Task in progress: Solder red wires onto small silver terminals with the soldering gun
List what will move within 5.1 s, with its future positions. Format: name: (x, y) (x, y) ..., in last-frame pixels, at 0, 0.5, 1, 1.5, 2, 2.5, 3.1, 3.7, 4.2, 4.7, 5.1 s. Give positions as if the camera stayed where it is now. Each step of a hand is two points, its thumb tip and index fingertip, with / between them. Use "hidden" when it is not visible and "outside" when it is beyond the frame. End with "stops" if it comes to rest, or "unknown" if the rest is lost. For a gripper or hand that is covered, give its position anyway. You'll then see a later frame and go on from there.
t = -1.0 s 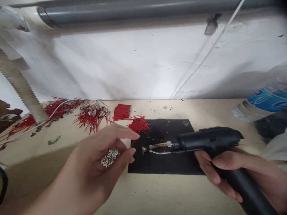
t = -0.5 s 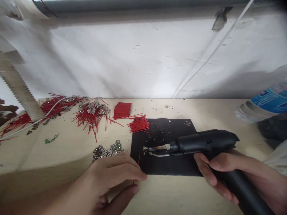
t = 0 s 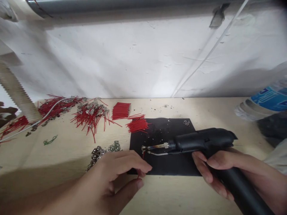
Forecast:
left hand: (137, 174)/(152, 176) (134, 171)/(151, 174) (133, 184)/(150, 188) (172, 198)/(167, 174) (137, 185)/(152, 192) (140, 181)/(153, 188) (148, 184)/(157, 182) (141, 180)/(153, 187) (141, 181)/(153, 188) (138, 179)/(153, 186) (122, 142)/(129, 142)
right hand: (200, 159)/(208, 168) (200, 158)/(209, 169) (201, 160)/(210, 170) (197, 160)/(207, 171) (196, 159)/(209, 172) (196, 157)/(208, 174) (196, 158)/(208, 173) (200, 158)/(210, 169) (202, 157)/(211, 170) (203, 156)/(209, 165) (203, 152)/(208, 164)

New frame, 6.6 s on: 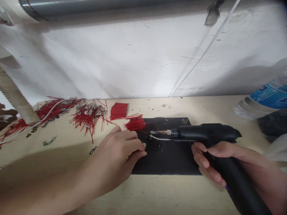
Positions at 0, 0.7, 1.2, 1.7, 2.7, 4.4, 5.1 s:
black soldering gun: (214, 139) (215, 139) (215, 141) (215, 142) (210, 144) (212, 146) (212, 146)
short red wire: hidden hidden hidden hidden (141, 163) (144, 157) (144, 156)
left hand: (140, 145)/(142, 156) (135, 129)/(134, 136) (131, 124)/(130, 131) (134, 124)/(132, 130) (148, 189)/(154, 186) (142, 177)/(150, 184) (142, 177)/(150, 185)
right hand: (203, 150)/(199, 155) (198, 144)/(185, 141) (200, 150)/(206, 162) (202, 153)/(196, 159) (202, 156)/(208, 168) (198, 157)/(205, 177) (200, 158)/(205, 176)

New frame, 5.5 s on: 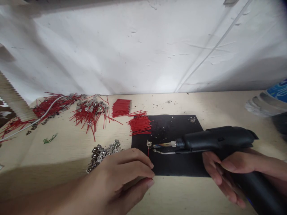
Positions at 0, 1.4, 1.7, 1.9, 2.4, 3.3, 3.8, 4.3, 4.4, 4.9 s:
black soldering gun: (225, 146) (226, 142) (227, 142) (227, 142) (227, 142) (227, 142) (228, 142) stops
left hand: (146, 174)/(154, 184) (146, 182)/(156, 183) (119, 125)/(123, 124) (116, 133)/(111, 138) (115, 139)/(112, 149) (145, 145)/(149, 157) (143, 148)/(150, 158) (137, 147)/(146, 152) (139, 147)/(144, 152) (147, 144)/(143, 154)
right hand: (216, 160)/(216, 174) (214, 152)/(214, 157) (215, 153)/(213, 157) (215, 155)/(210, 158) (215, 154)/(212, 158) (215, 153)/(210, 159) unknown

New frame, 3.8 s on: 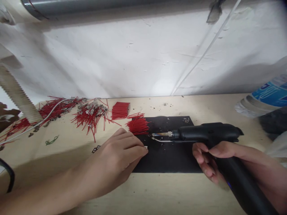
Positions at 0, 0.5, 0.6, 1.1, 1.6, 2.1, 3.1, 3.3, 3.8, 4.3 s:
black soldering gun: (216, 140) (216, 140) (216, 140) (217, 139) (216, 140) (217, 141) (212, 143) stops
left hand: (141, 148)/(147, 157) (135, 146)/(144, 151) (137, 146)/(141, 151) (145, 144)/(141, 153) (133, 133)/(134, 138) (131, 127)/(131, 135) (144, 178)/(154, 181) (147, 175)/(154, 181) (148, 174)/(154, 183) (148, 173)/(154, 183)

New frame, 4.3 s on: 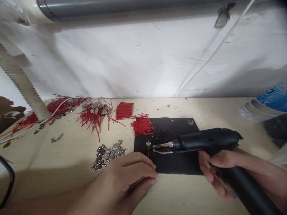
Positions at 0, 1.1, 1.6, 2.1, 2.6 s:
right hand: (202, 155)/(208, 166) (202, 154)/(209, 171) (203, 155)/(210, 173) (205, 156)/(211, 172) (205, 155)/(213, 170)

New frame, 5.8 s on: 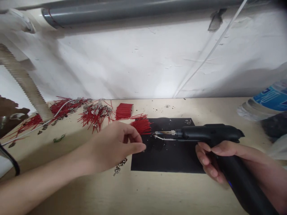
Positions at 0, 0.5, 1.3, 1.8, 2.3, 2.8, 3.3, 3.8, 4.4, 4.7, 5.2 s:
left hand: (143, 143)/(134, 152) (140, 126)/(138, 133) (132, 121)/(130, 123) (132, 123)/(128, 123) (132, 120)/(131, 124) (139, 130)/(135, 128) (139, 128)/(138, 131) (141, 124)/(140, 131) (140, 125)/(143, 130) (140, 124)/(146, 128) (141, 126)/(143, 130)
right hand: (203, 147)/(207, 157) (206, 148)/(200, 151) (206, 146)/(196, 145) (207, 149)/(202, 156) (205, 146)/(207, 157) (206, 146)/(208, 159) (205, 144)/(207, 163) (202, 144)/(207, 161) (204, 145)/(208, 157) (202, 145)/(207, 158) (202, 145)/(206, 159)

